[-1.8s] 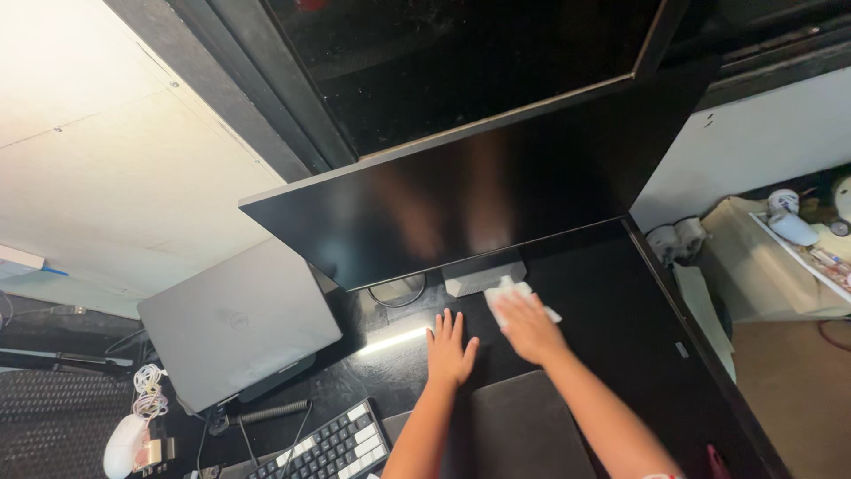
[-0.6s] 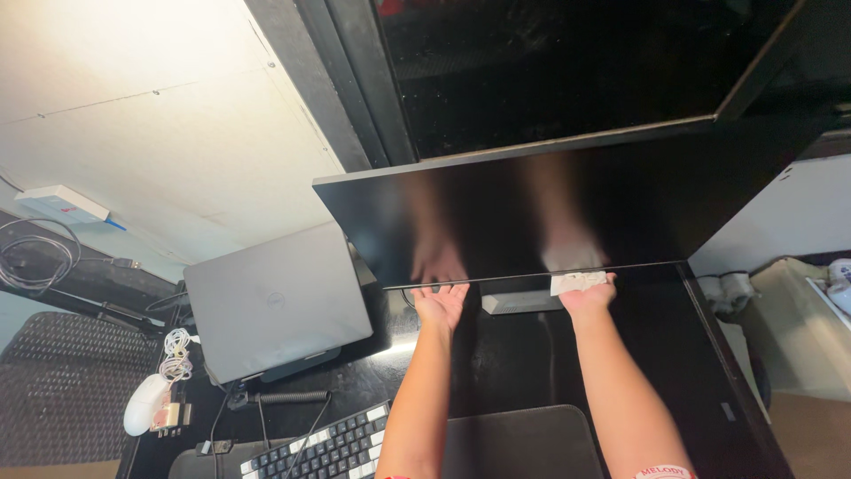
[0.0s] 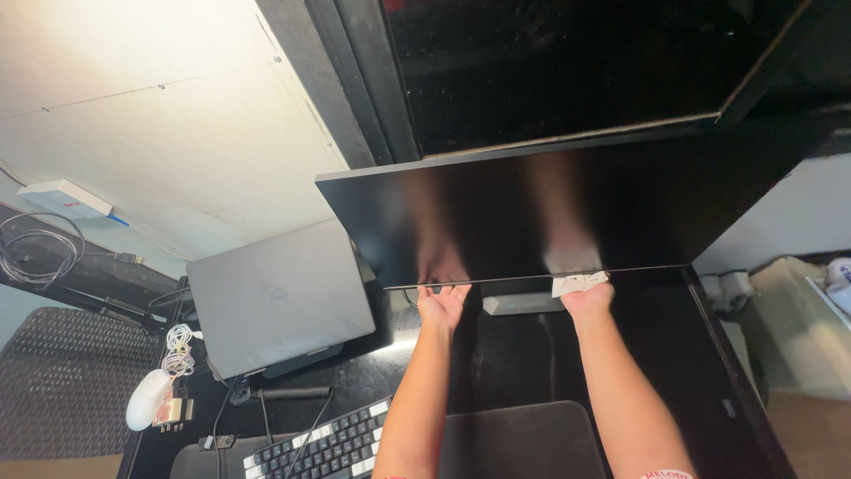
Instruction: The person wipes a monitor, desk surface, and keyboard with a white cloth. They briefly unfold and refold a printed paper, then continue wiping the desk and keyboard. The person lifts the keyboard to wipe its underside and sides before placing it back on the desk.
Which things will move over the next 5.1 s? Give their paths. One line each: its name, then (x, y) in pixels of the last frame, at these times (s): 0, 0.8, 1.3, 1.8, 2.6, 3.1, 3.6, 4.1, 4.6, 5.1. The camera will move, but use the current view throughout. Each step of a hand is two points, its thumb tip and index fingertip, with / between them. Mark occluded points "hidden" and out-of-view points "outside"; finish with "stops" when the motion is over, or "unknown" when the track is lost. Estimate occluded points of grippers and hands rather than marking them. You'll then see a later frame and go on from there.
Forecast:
white cloth: (578, 283) (569, 328) (581, 332) (656, 349) (750, 196) (547, 231) (420, 220) (375, 225) (471, 226) (642, 225)
black monitor: (535, 213) (538, 256) (559, 261) (551, 263) (555, 275) (566, 287) (549, 288) stops
left hand: (419, 285)/(433, 278) (408, 317)/(429, 301) (415, 317)/(442, 309) (392, 313)/(383, 311) (317, 259)/(317, 214) (314, 259)/(320, 215) (255, 288)/(287, 247) (242, 299)/(271, 258) (389, 263)/(372, 216) (527, 274)/(501, 208)
right hand: (600, 264)/(586, 239) (595, 312)/(577, 279) (607, 320)/(591, 287) (686, 335)/(669, 318) (717, 216)/(717, 196) (494, 231)/(515, 199) (358, 237)/(371, 204) (300, 252)/(293, 209) (389, 238)/(410, 226) (554, 221)/(582, 217)

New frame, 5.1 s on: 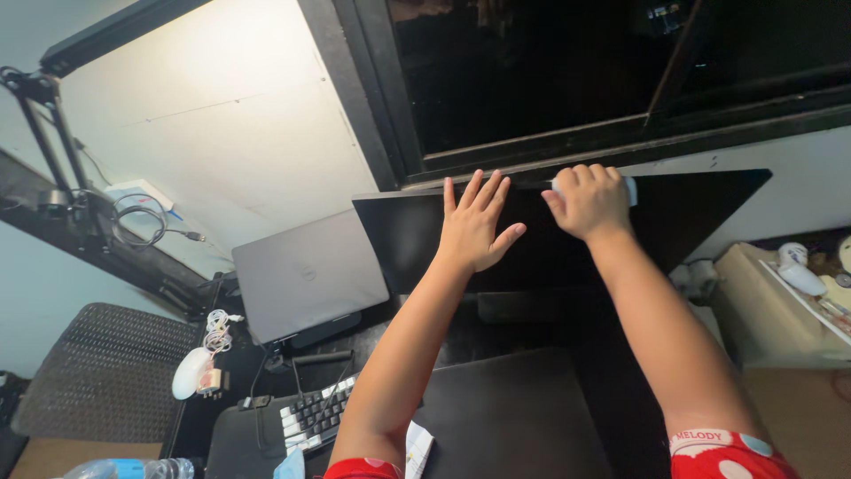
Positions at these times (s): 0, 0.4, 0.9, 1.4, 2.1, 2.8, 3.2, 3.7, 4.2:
white cloth: (612, 189) (700, 177) (737, 169) (688, 251) (617, 285) (535, 300) (479, 320) (403, 308) (500, 327)
left hand: (525, 226)/(503, 178) (530, 216)/(504, 172) (533, 226)/(508, 177) (527, 219)/(504, 175) (529, 223)/(504, 176) (507, 271)/(481, 237) (475, 318)/(485, 321) (376, 310)/(407, 291) (500, 328)/(506, 323)
right hand: (544, 191)/(566, 187) (638, 181)/(662, 184) (697, 173)/(710, 186) (722, 229)/(721, 223) (644, 248)/(622, 227) (543, 269)/(525, 254) (496, 321)/(491, 315) (522, 326)/(514, 323) (524, 331)/(518, 317)

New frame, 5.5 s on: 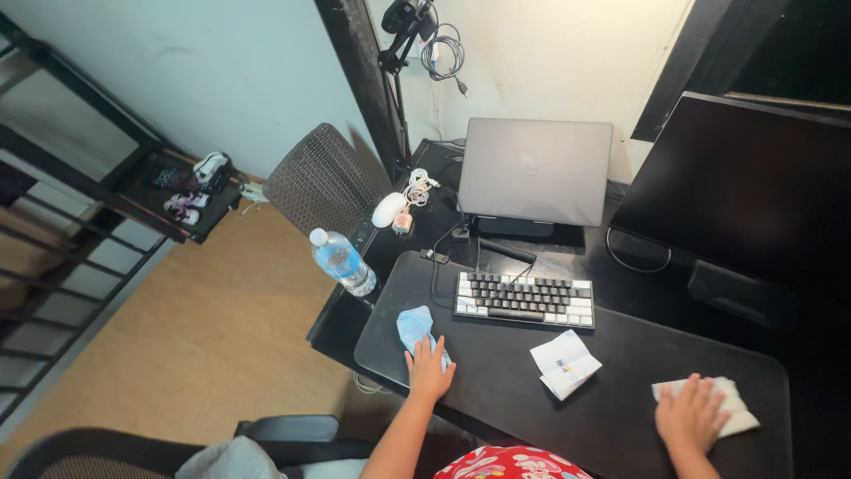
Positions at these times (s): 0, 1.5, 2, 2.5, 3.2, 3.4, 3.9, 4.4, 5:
white cloth: (711, 404) (807, 461) (658, 409) (598, 405) (622, 404) (633, 398) (622, 406) (627, 404) (600, 383)
printed paper sheet: (565, 363) (560, 369) (549, 339) (574, 346) (584, 353) (590, 357) (563, 328) (570, 338) (579, 366)
left hand: (454, 367)/(441, 335) (549, 401)/(551, 391) (533, 346)/(532, 326) (552, 352)/(558, 338) (553, 370)/(555, 314) (565, 370)/(570, 340) (542, 326)/(544, 311) (536, 332)/(510, 293) (553, 339)/(552, 327)
right hand: (660, 377)/(698, 361) (756, 432)/(792, 414) (676, 377)/(658, 367) (579, 365)/(591, 328) (611, 360)/(604, 349) (612, 352)/(610, 341) (587, 351)/(585, 332) (592, 357)/(598, 362) (569, 366)/(591, 369)

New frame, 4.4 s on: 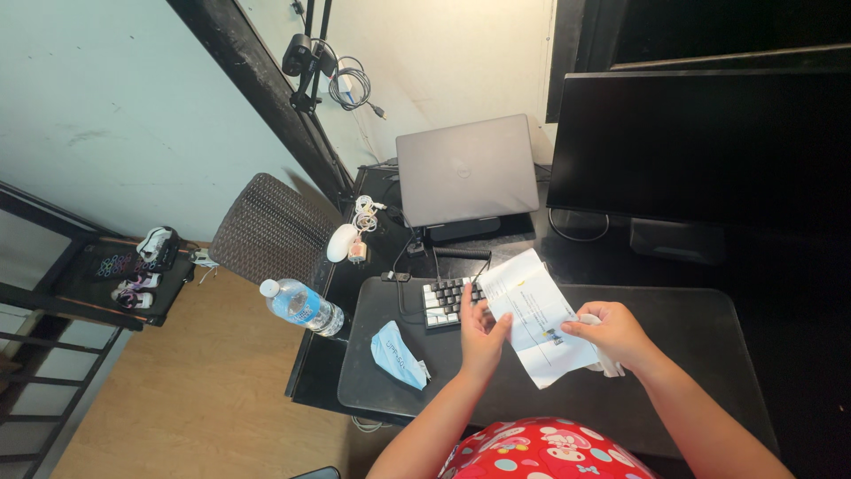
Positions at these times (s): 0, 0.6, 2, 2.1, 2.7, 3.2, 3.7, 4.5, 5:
white cloth: (606, 362) (578, 350) (614, 344) (615, 351) (632, 332) (657, 347) (658, 344) (658, 344) (625, 343)
printed paper sheet: (537, 318) (553, 342) (521, 333) (532, 341) (593, 278) (591, 295) (576, 289) (569, 304) (566, 315)
left hand: (508, 319)/(474, 289) (526, 320)/(522, 309) (505, 282)/(529, 275) (518, 284)/(542, 281) (529, 301)/(544, 274) (511, 290)/(513, 282) (504, 270)/(505, 264) (515, 280)/(509, 253) (543, 285)/(533, 253)
right hand: (565, 327)/(572, 330) (547, 342)/(567, 338) (590, 326)/(603, 277) (583, 328)/(590, 281) (638, 281)/(623, 271) (661, 282)/(648, 275) (647, 289)/(631, 272) (659, 285)/(631, 268) (599, 303)/(589, 293)

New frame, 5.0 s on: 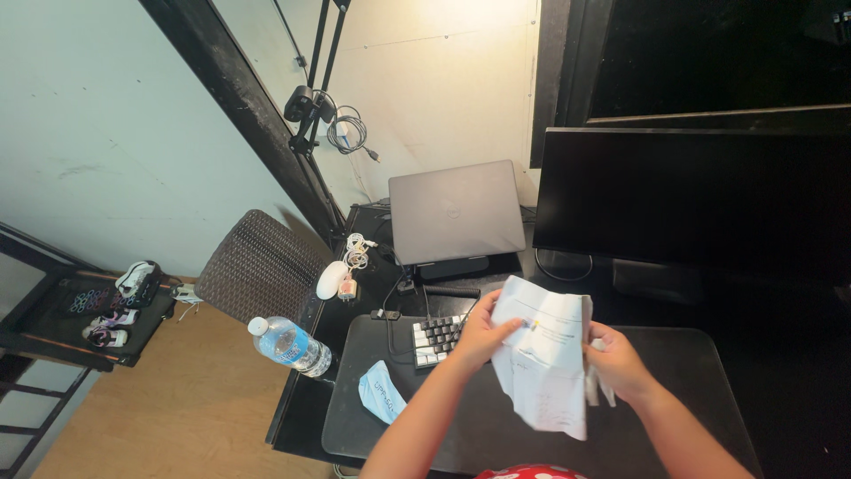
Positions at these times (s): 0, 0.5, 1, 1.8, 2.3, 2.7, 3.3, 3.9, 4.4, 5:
white cloth: (600, 382) (563, 374) (570, 385) (575, 386) (564, 390) (560, 372) (562, 388) (622, 431) (621, 426) (623, 424)
printed paper sheet: (543, 354) (530, 358) (521, 347) (539, 334) (504, 356) (419, 391) (434, 398) (459, 389) (446, 360) (386, 353)
black and white keyboard: (441, 339) (441, 339) (441, 339) (441, 339) (441, 339) (457, 325) (462, 340) (535, 367) (541, 371) (540, 373)
black coiled cable: (452, 291) (452, 291) (452, 291) (452, 291) (452, 291) (452, 291) (452, 291) (452, 291) (505, 303) (460, 312)
left hand: (520, 323)/(511, 292) (520, 314)/(539, 323) (511, 321)/(510, 303) (509, 327)/(507, 318) (487, 338)/(492, 327) (406, 350)/(398, 352) (428, 362)/(395, 344) (474, 359)/(461, 351) (475, 332)/(469, 336) (364, 320)/(362, 325)
right hand: (573, 342)/(564, 332) (543, 339)/(541, 327) (541, 336)/(532, 324) (544, 357)/(542, 337) (538, 347)/(533, 340) (534, 338)/(541, 327) (527, 344)/(536, 357) (594, 371)/(619, 376) (595, 371)/(621, 376) (596, 371)/(613, 380)

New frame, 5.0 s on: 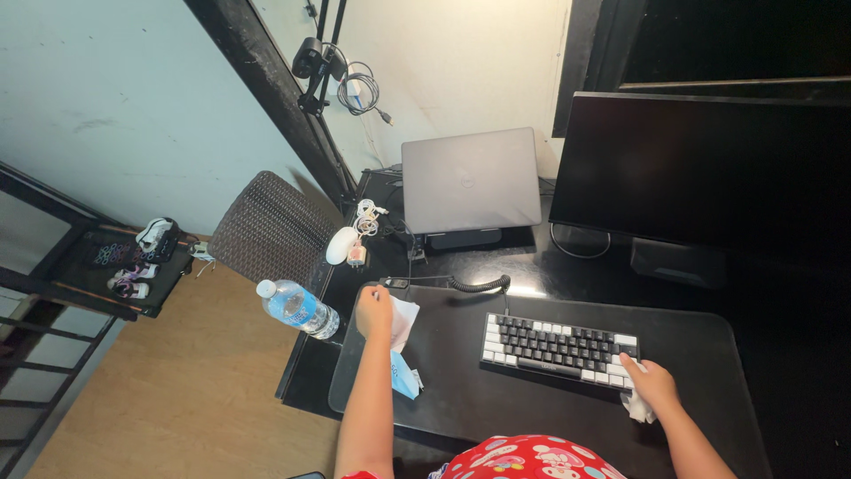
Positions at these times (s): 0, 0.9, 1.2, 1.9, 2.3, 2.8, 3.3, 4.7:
white cloth: (638, 404) (645, 401) (638, 420) (635, 420) (634, 411) (591, 324) (468, 290) (460, 303)
printed paper sheet: (402, 321) (417, 338) (441, 371) (442, 350) (416, 292) (385, 309) (386, 321) (430, 303)
black and white keyboard: (560, 351) (559, 351) (560, 348) (558, 348) (560, 347) (519, 339) (519, 339) hidden
black coiled cable: (479, 285) (473, 275) (474, 270) (474, 267) (478, 267) (476, 271) (490, 269) (492, 279)
left hand: (380, 287)/(378, 292) (417, 307)/(406, 289) (457, 338)/(451, 322) (440, 312)/(421, 296) (394, 257)/(393, 255) (366, 279)/(355, 264) (380, 279)/(382, 283) (422, 268)/(411, 265)
right hand: (615, 351)/(631, 361) (620, 350)/(639, 345) (603, 376)/(633, 359) (607, 376)/(632, 353) (603, 372)/(625, 351) (573, 322)/(591, 299) (449, 267)/(453, 246) (443, 277)/(449, 277)

